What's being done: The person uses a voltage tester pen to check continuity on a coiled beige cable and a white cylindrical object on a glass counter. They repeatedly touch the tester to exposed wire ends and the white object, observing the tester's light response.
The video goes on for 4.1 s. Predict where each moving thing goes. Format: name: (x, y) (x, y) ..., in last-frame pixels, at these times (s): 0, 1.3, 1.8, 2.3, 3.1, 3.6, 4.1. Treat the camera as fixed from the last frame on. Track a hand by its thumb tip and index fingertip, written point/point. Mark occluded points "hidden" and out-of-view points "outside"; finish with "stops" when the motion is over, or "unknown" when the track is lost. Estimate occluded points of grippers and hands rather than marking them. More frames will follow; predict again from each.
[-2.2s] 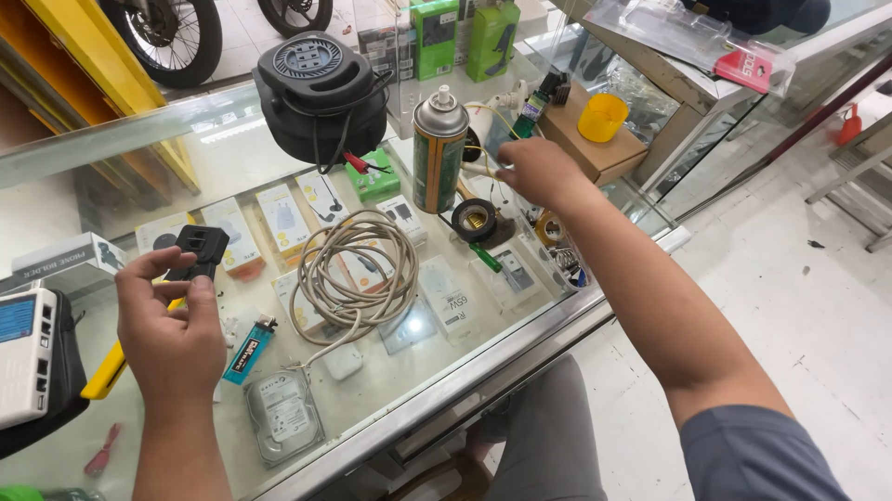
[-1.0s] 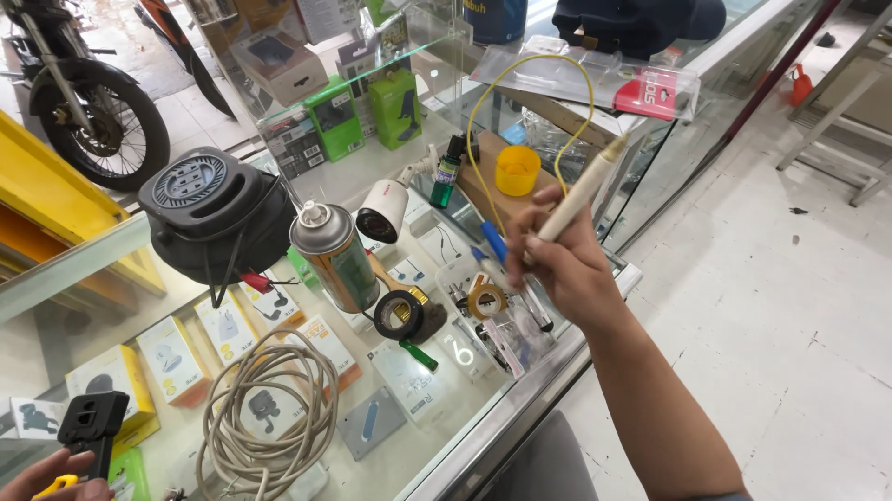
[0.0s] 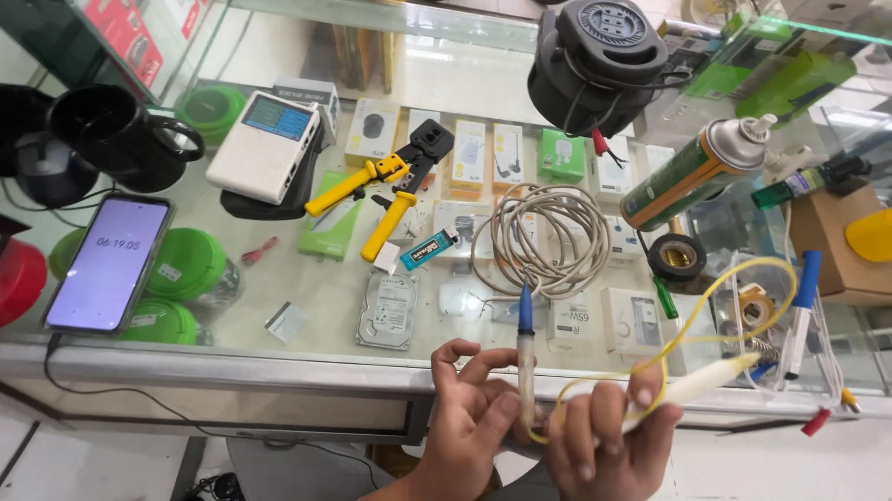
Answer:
white cylindrical probe pen: (690, 385) (642, 304) (537, 274) (583, 169) (578, 197) (568, 192) (560, 190)
clear tester pen with blue tip: (525, 359) (199, 368) (285, 329) (370, 154) (374, 241) (362, 254) (365, 254)
coiled beige cable: (544, 241) (544, 241) (529, 229) (511, 198) (509, 210) (524, 185) (524, 186)
left hand: (510, 395)/(489, 357) (218, 348)/(209, 322) (307, 316)/(350, 305) (434, 156)/(442, 130) (441, 202)/(455, 189) (462, 283)/(426, 284) (396, 256)/(379, 236)
right hand: (678, 413)/(641, 410) (622, 329)/(621, 310) (519, 284)/(519, 266) (547, 161)/(532, 167) (541, 186)/(539, 188) stops

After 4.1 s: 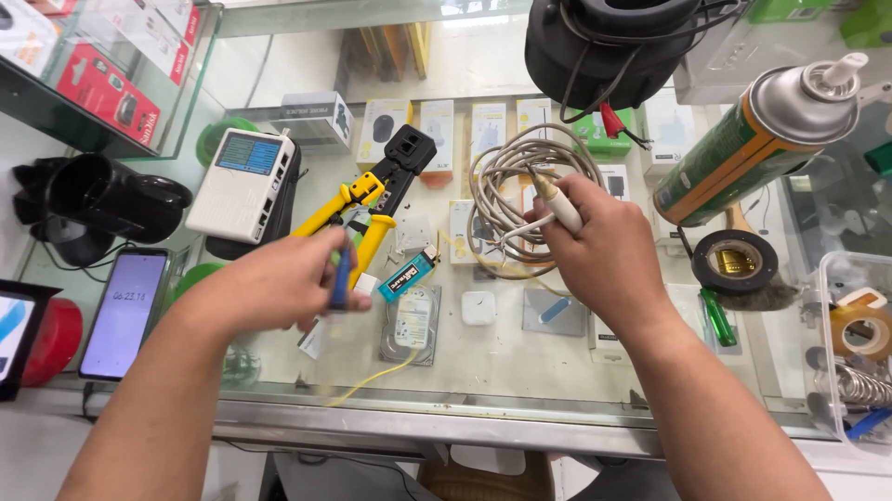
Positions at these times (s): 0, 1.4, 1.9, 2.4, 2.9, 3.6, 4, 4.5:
white cylindrical probe pen: (560, 206) (574, 219) (572, 249) (570, 250) (575, 252) (587, 243) (598, 238) (589, 244)
clear tester pen with blue tip: (336, 306) (428, 286) (421, 279) (449, 289) (439, 285) (399, 263) stops
left hand: (366, 306)/(355, 281) (493, 256)/(492, 240) (487, 228)/(490, 211) (499, 240)/(502, 233) (496, 239)/(494, 237) (480, 251)/(471, 231) (487, 255)/(472, 240) (478, 250)/(464, 233)
right hand: (540, 204)/(541, 205) (542, 219)/(524, 226) (515, 236)/(509, 228) (515, 247)/(518, 239) (514, 246)/(517, 243) (519, 245)/(527, 248) (524, 246)/(529, 245) (516, 251)/(523, 251)

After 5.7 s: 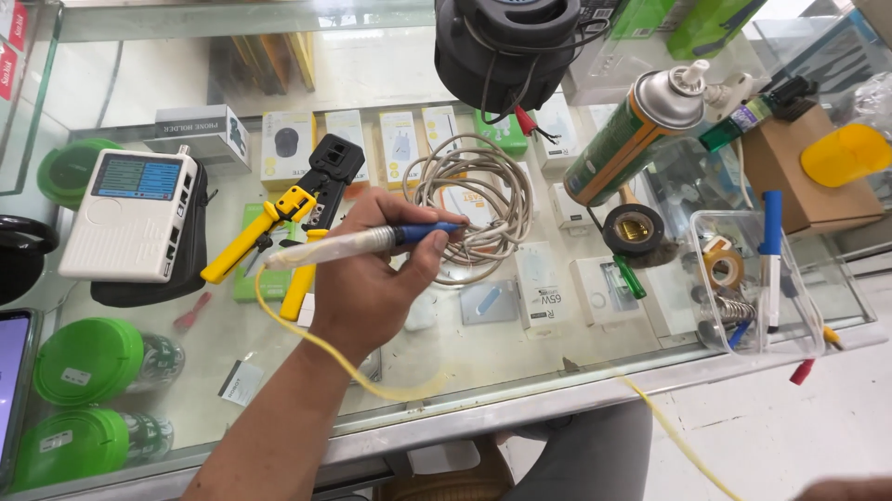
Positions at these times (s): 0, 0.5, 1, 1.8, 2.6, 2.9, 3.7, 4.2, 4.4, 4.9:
white cylindrical probe pen: (744, 333) (766, 303) (615, 201) (640, 236) (610, 247) (604, 251) (595, 253) (589, 251) (636, 223) (618, 246)
clear tester pen with blue tip: (360, 244) (415, 301) (405, 279) (407, 310) stops
coiled beige cable: (470, 203) (477, 205) (479, 195) (467, 186) stops
left hand: (443, 236)/(433, 226) (482, 290)/(477, 272) (467, 296)/(465, 277) (459, 302)/(454, 291) (457, 300)/(452, 287) stops

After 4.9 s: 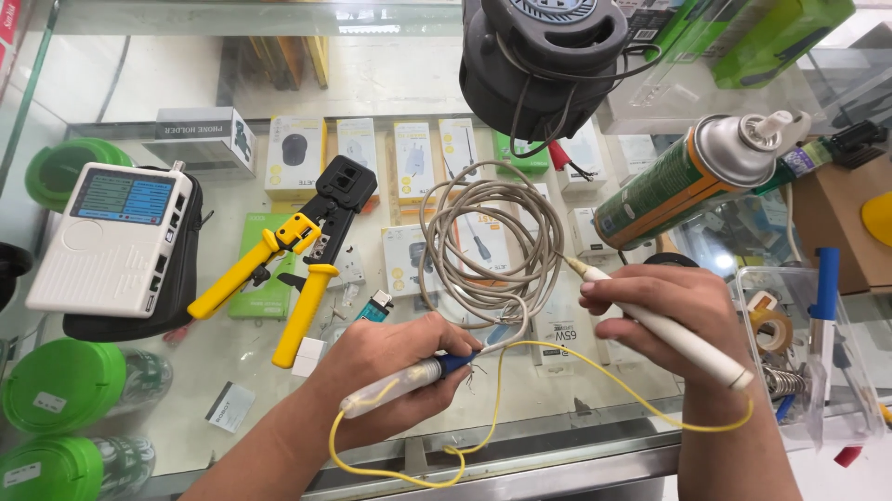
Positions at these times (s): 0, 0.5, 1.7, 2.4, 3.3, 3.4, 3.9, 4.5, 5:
white cylindrical probe pen: (662, 324) (644, 308) (641, 293) (608, 263) (605, 271) (605, 273) (609, 263) (622, 268) (626, 267)
clear tester pen with blue tip: (407, 381) (396, 375) (396, 376) (402, 371) (398, 374) (400, 376) (399, 376) (395, 380) (389, 374)
right hand: (596, 328)/(593, 296) (574, 321)/(552, 284) (570, 326)/(560, 303) (549, 293)/(541, 283) (544, 306)/(535, 291) (543, 308)/(535, 290) (551, 301)/(537, 289) (560, 301)/(550, 284) (565, 301)/(554, 284)

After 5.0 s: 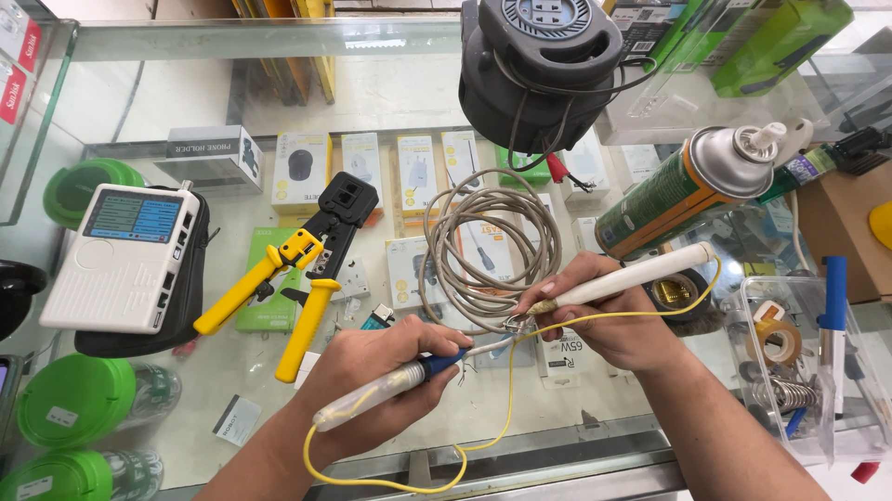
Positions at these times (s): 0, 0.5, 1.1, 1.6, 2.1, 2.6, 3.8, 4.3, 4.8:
white cylindrical probe pen: (622, 278) (625, 279) (624, 281) (628, 279) (627, 282) (624, 293) (628, 289) (634, 307) (624, 305)
clear tester pen with blue tip: (386, 387) (386, 387) (383, 386) (338, 358) (356, 373) (390, 364) (372, 366) (462, 357) (456, 340)
left hand: (451, 372)/(449, 353) (451, 372)/(449, 353) (450, 371)/(448, 353) (425, 356)/(419, 336) (434, 371)/(428, 352) (466, 375)/(461, 356) (451, 376)/(445, 365) (489, 354)/(488, 352) (479, 342)/(472, 356)
right hand: (562, 312)/(551, 296) (563, 315)/(550, 297) (560, 318)/(549, 300) (565, 320)/(553, 296) (562, 323)/(551, 299) (560, 332)/(549, 306) (566, 329)/(557, 304) (564, 344)/(548, 320) (554, 344)/(541, 324)

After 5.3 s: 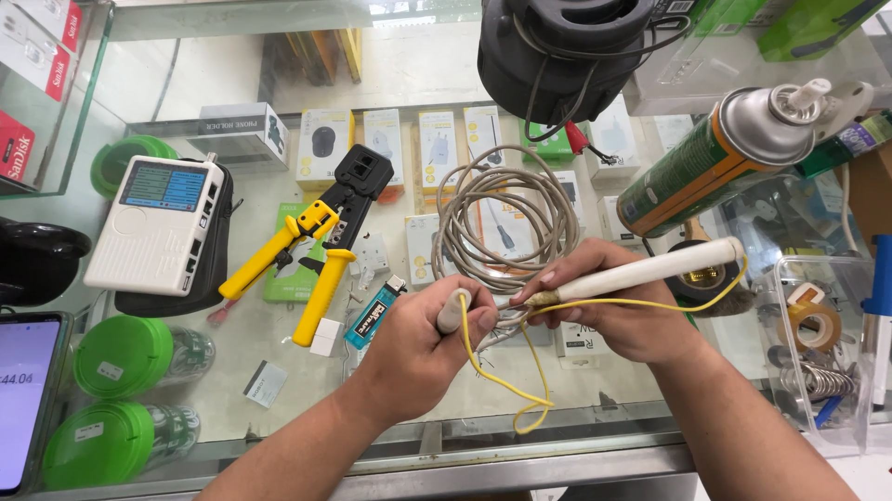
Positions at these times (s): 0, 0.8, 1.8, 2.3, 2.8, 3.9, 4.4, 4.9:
white cylindrical probe pen: (638, 273) (635, 289) (635, 289) (633, 287) (638, 283) (629, 351) (602, 304) (662, 296)
clear tester pen with blue tip: (453, 310) (461, 314) (459, 315) (460, 315) (461, 315) (414, 313) (397, 281) (435, 368)
coiled beige cable: (507, 225) (503, 228) (501, 230) (502, 230) (503, 230) (497, 236) (479, 250) (499, 291)
left hand: (491, 314)/(484, 330) (491, 319)/(489, 330) (491, 320)/(486, 336) (492, 321)/(487, 339) (493, 323)/(489, 336) (479, 321)/(481, 330) (450, 285)/(458, 281) (455, 360)/(457, 331)
right hand: (565, 315)/(552, 287) (554, 323)/(549, 300) (553, 331)/(550, 303) (551, 331)/(549, 306) (544, 328)/(549, 304) (529, 354)/(554, 328) (508, 289)/(527, 273) (551, 284)/(569, 262)

